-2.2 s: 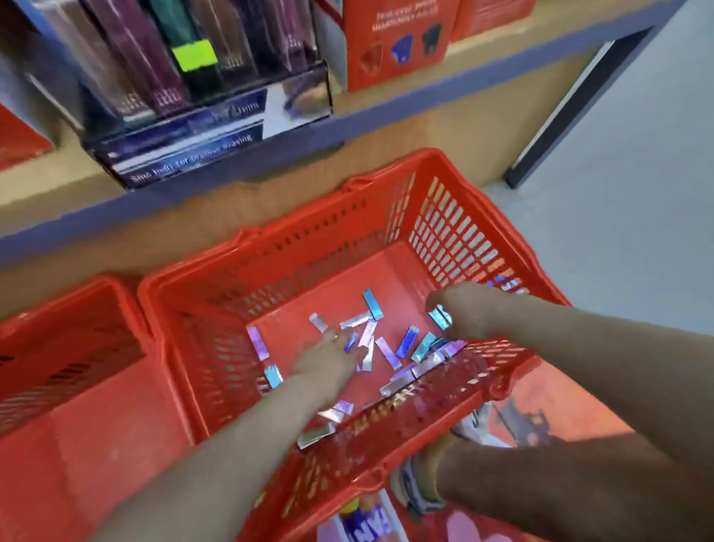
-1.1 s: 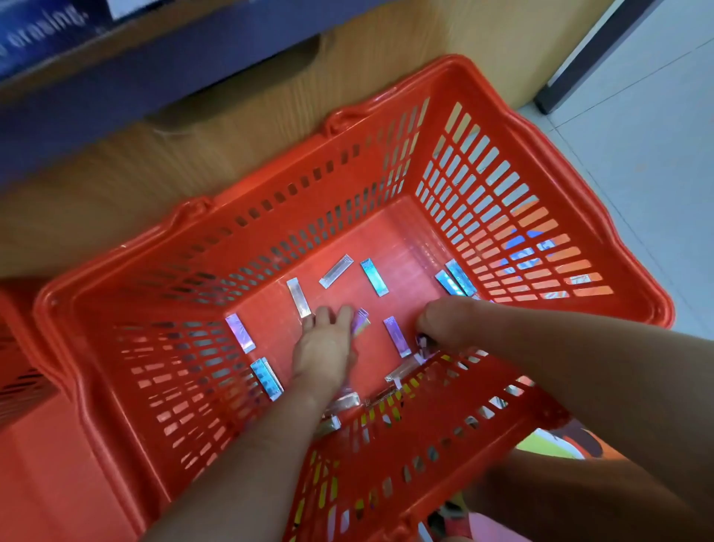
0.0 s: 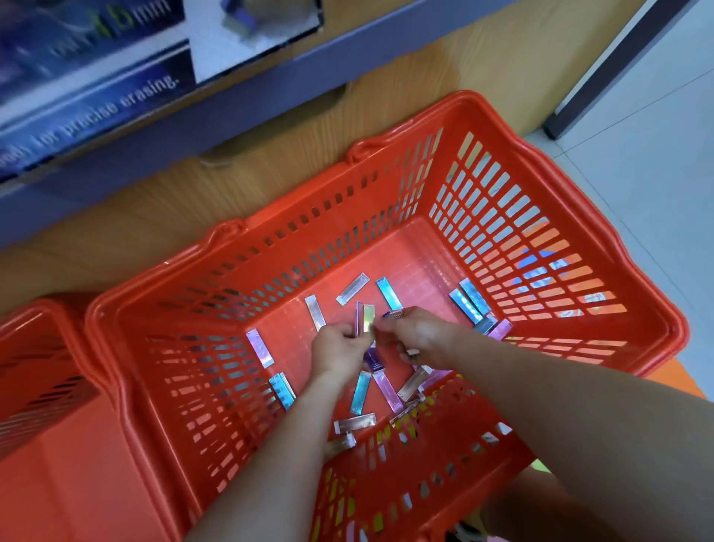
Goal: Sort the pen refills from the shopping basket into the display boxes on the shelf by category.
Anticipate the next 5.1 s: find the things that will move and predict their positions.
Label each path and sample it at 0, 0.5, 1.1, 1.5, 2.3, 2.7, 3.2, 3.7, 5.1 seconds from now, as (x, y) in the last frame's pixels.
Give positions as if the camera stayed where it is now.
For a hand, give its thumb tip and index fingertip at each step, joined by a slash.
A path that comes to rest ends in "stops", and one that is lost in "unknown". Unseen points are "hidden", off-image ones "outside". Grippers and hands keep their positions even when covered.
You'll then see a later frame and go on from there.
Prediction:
pink refill case: (359, 320) (320, 247) hidden hidden hidden outside stops
purple refill case: hidden (368, 313) (440, 57) hidden hidden hidden hidden hidden hidden
gold refill case: (368, 318) (366, 244) hidden hidden hidden hidden hidden hidden hidden
left hand: (367, 336)/(371, 343) (318, 269)/(348, 287) unknown
right hand: (371, 320)/(378, 335) (338, 270)/(326, 267) unknown

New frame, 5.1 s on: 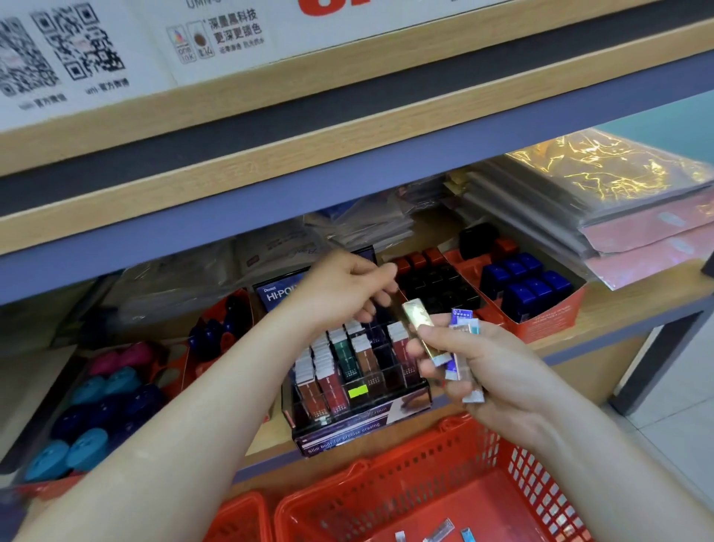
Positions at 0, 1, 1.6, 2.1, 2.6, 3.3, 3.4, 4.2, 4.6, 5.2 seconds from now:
gold refill case: (425, 331) (336, 392) (332, 345) (351, 323) (370, 318) (375, 330) (378, 339) hidden hidden (382, 357)
rose-gold refill case: hidden hidden (429, 332) (423, 332) (449, 314) (453, 321) (451, 322) (397, 345) (354, 346) (357, 350)
teal refill case: hidden hidden (447, 336) (449, 341) (474, 326) (475, 332) (473, 333) (433, 345) (405, 349) (414, 365)
purple refill case: (460, 340) hidden (460, 333) (465, 340) (492, 323) (490, 331) (488, 332) (449, 346) (434, 351) (429, 361)
left hand: (397, 267)/(398, 287) (307, 383)/(314, 379) (310, 333)/(312, 329) (335, 310)/(335, 307) (378, 285)/(376, 285) (372, 304)/(372, 307) (379, 316)/(377, 317) (397, 328)/(395, 319) (332, 335)/(341, 322) (381, 410)/(376, 395)
right hand: (416, 331)/(409, 327) (363, 392)/(349, 380) (433, 334)/(408, 325) (422, 339)/(415, 333) (443, 320)/(440, 316) (450, 324)/(442, 320) (446, 324)/(439, 321) (402, 350)/(391, 337) (408, 359)/(384, 348) (378, 369)/(377, 368)

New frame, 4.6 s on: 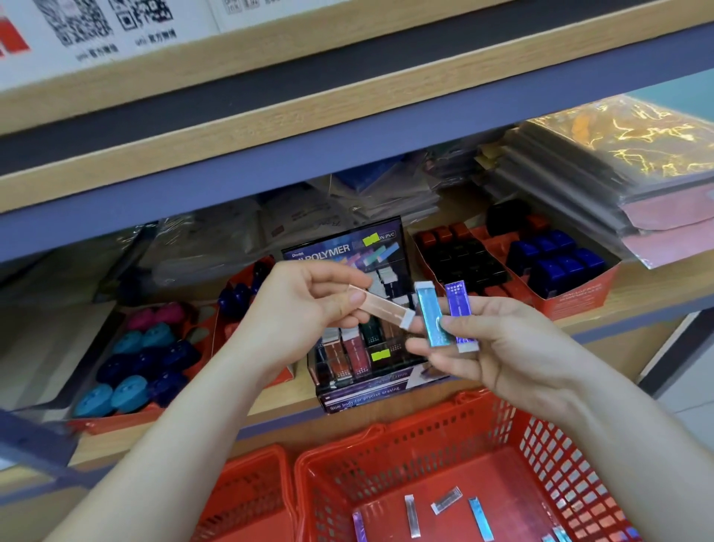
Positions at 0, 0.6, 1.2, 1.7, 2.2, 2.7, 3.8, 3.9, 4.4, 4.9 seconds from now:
rose-gold refill case: (382, 307) (384, 312) (386, 316) (390, 328) stops
teal refill case: (432, 314) (440, 329) (480, 291) (461, 301) (426, 328) (332, 303) (363, 312) (365, 321) (371, 331) hidden
purple refill case: (461, 316) (455, 326) (506, 300) (499, 308) (469, 325) (471, 305) (454, 294) (450, 297) (442, 311) (416, 341)
left hand: (361, 297)/(370, 284) (405, 369)/(401, 356) (385, 303)/(388, 286) (399, 319)/(396, 297) (432, 316)/(431, 289) (312, 296)/(314, 284) (358, 292)/(356, 285) (365, 298)/(361, 289) (364, 302)/(362, 299) (411, 356)/(404, 339)
right hand: (434, 323)/(411, 312) (404, 331)/(402, 330) (470, 286)/(457, 284) (456, 303)/(457, 297) (421, 334)/(418, 325) (456, 310)/(441, 294) (456, 297)/(444, 301) (455, 299)/(441, 302) (444, 315)/(437, 310) (424, 331)/(418, 323)

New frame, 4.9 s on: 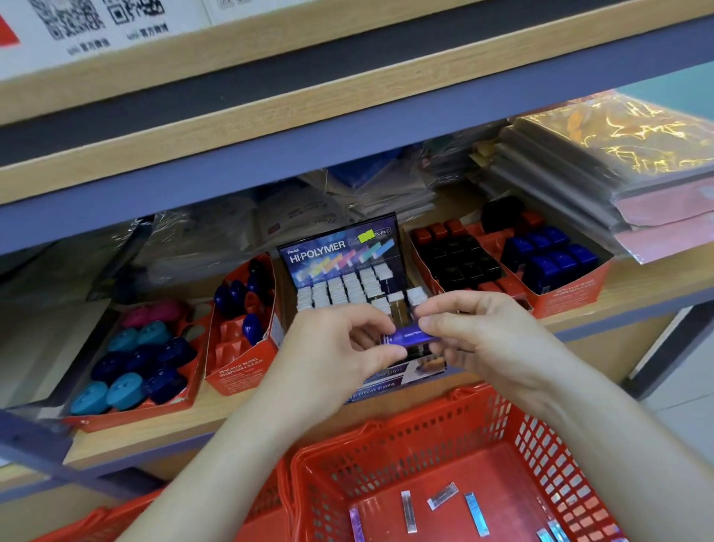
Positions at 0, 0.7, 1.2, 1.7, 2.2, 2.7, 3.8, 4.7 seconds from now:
purple refill case: (411, 336) (417, 343) (388, 275) hidden hidden hidden hidden hidden
left hand: (405, 350)/(398, 333) (419, 316)/(416, 317) (390, 261)/(387, 260) (386, 278)/(386, 273) (383, 412)/(393, 419) outside outside/(455, 526) outside
right hand: (419, 326)/(413, 318) (400, 334)/(404, 335) (450, 317)/(432, 311) (440, 340)/(426, 331) (478, 408)/(468, 408) outside outside (494, 539)/(475, 518)

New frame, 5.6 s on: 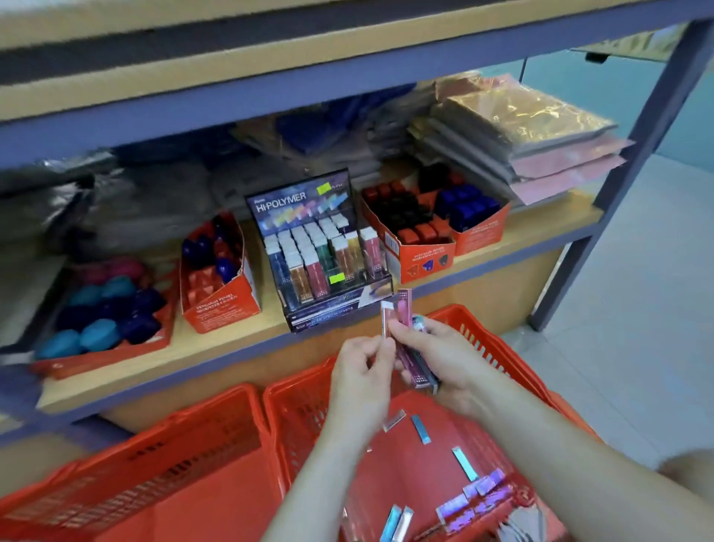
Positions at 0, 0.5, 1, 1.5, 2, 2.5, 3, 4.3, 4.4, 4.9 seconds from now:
rose-gold refill case: (387, 323) (339, 308) (331, 247) (341, 252) (347, 263) (345, 253) (345, 253) hidden hidden hidden
pink refill case: (404, 311) (346, 277) (394, 217) (400, 211) (385, 230) (315, 222) (309, 254) (249, 247) (255, 251) (281, 278)
pink refill case: hidden hidden hidden hidden hidden hidden (398, 245) (348, 257) (354, 256) (343, 266)
left hand: (388, 338)/(404, 374) (338, 295)/(336, 291) (322, 225)/(319, 221) (343, 227)/(341, 223) (355, 236)/(344, 232) (301, 210)/(304, 199) (306, 235)/(307, 226) (235, 235)/(233, 227) (247, 238)/(246, 233) (281, 261)/(276, 252)
right hand: (384, 323)/(387, 332) (333, 301)/(333, 316) (382, 233)/(367, 242) (390, 222)/(374, 228) (385, 232)/(375, 241) (381, 235)/(371, 228) (388, 235)/(379, 227) (330, 257)/(321, 252) (343, 243)/(331, 245) (333, 260)/(325, 264)

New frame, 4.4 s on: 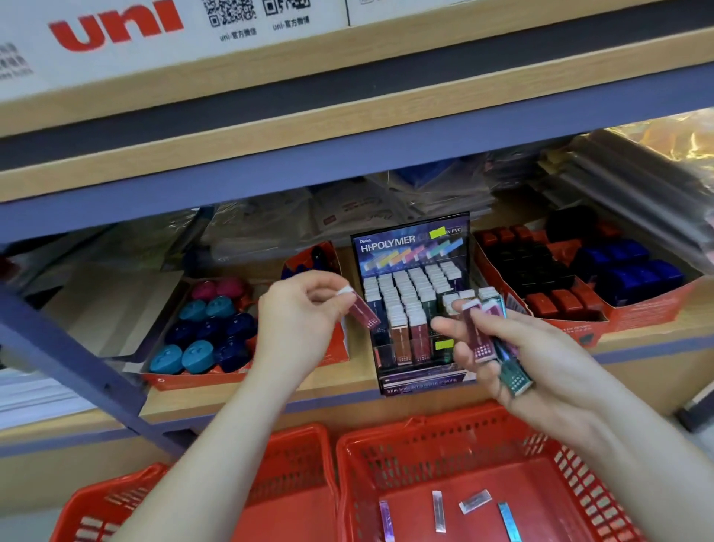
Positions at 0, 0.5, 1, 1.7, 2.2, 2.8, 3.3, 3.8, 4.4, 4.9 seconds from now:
pink refill case: (359, 307) (379, 333) hidden hidden hidden hidden hidden hidden hidden hidden
pink refill case: (477, 331) (462, 341) (439, 359) (372, 319) (381, 331) hidden hidden hidden hidden hidden
pink refill case: hidden hidden (464, 345) (485, 321) (464, 337) (447, 363) (369, 314) (382, 334) hidden hidden
teal refill case: (511, 368) (504, 380) (496, 369) (486, 354) (456, 358) (440, 385) (480, 331) (470, 335) (451, 339) (421, 314)
teal refill case: (494, 313) (482, 320) (471, 335) (497, 315) (480, 332) (458, 350) (499, 325) (499, 332) (493, 348) (489, 343)
left hand: (352, 290)/(353, 286) (382, 315)/(378, 302) (405, 321)/(423, 329) (363, 302)/(367, 304) (374, 330)/(371, 317) (447, 347)/(433, 348) (363, 296)/(367, 296) (379, 323)/(376, 316) (462, 360)/(450, 339) (412, 307)/(417, 292)
right hand: (465, 314)/(447, 310) (450, 333)/(438, 333) (422, 348)/(416, 347) (463, 334)/(443, 311) (450, 350)/(425, 337) (421, 381)/(411, 373) (463, 317)/(448, 316) (456, 326)/(445, 319) (445, 340)/(435, 332) (473, 342)/(449, 332)

